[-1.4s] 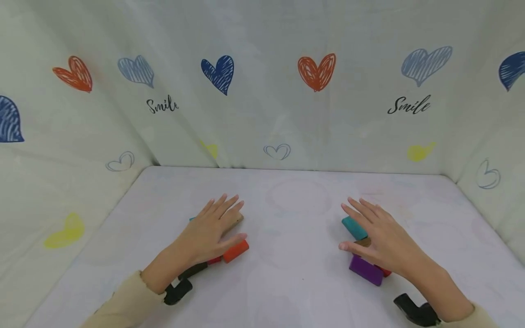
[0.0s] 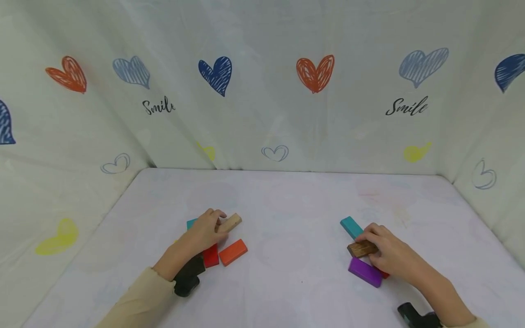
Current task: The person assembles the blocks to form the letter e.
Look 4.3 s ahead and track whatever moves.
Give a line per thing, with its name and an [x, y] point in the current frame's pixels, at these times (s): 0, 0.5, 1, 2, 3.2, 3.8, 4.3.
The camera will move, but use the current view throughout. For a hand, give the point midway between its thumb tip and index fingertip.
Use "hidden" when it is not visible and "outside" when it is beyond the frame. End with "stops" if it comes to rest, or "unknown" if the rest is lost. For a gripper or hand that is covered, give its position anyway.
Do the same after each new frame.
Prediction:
light wooden block: [229, 224] [229, 224] [230, 222] [264, 219] [275, 225] stops
brown wood-grain block: [363, 248] [362, 248] [363, 248] [325, 233] [305, 223] stops
left hand: [222, 229] [219, 232] [220, 229] [253, 224] [265, 227] stops
right hand: [363, 253] [363, 253] [364, 254] [323, 238] [302, 224] stops

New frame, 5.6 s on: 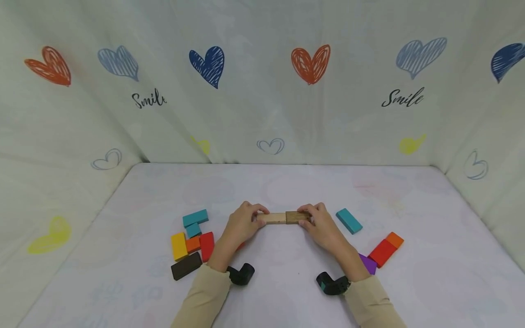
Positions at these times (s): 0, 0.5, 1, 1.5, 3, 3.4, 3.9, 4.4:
small orange block: [395, 240] [395, 240] [395, 240] hidden [395, 239] [393, 234] [378, 224] [355, 212]
right hand: [297, 217] [299, 217] [329, 211] [372, 222] [396, 243] [394, 239] [379, 229] [354, 216]

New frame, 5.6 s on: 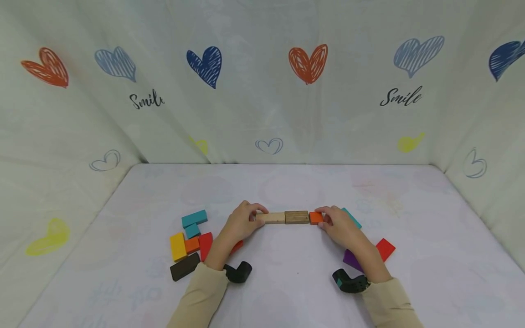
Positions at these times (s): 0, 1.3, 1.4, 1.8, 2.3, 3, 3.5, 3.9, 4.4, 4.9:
long teal block: [352, 218] [352, 218] [352, 218] [352, 218] [352, 218] [352, 218] [345, 220] [345, 220] [346, 219] [336, 209]
right hand: [316, 219] [314, 217] [314, 218] [313, 218] [321, 213] [348, 217] [349, 223] [351, 225] [352, 222] [341, 214]

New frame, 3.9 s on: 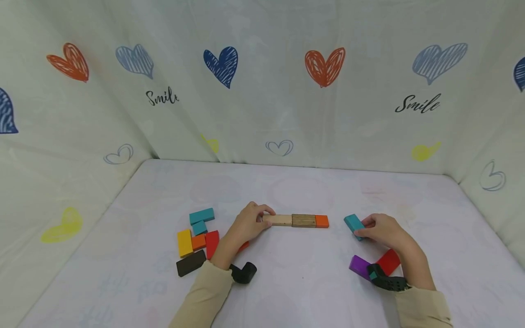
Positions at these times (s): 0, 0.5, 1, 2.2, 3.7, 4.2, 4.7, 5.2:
long teal block: [355, 226] [356, 224] [346, 214] [327, 204] stops
right hand: [360, 231] [362, 228] [350, 219] [330, 208] [330, 209] [330, 209] [331, 209] [343, 208]

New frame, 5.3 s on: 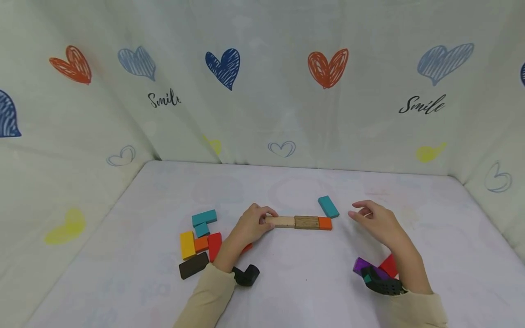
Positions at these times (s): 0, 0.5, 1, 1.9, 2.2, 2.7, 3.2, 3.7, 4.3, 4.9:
purple block: [368, 269] [368, 269] [368, 269] [371, 272] [370, 271] [363, 255] [350, 225] [339, 203] [325, 188] [311, 187]
right hand: [351, 212] [366, 243] [369, 271] [366, 275] [365, 274] [359, 261] [348, 229] [337, 204] [323, 190] [309, 187]

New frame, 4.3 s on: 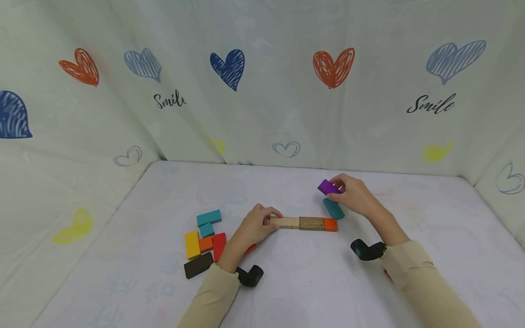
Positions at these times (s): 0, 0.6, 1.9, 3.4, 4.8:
purple block: [330, 190] [315, 188] stops
right hand: [328, 191] [314, 188] [316, 192] [321, 191] [393, 247]

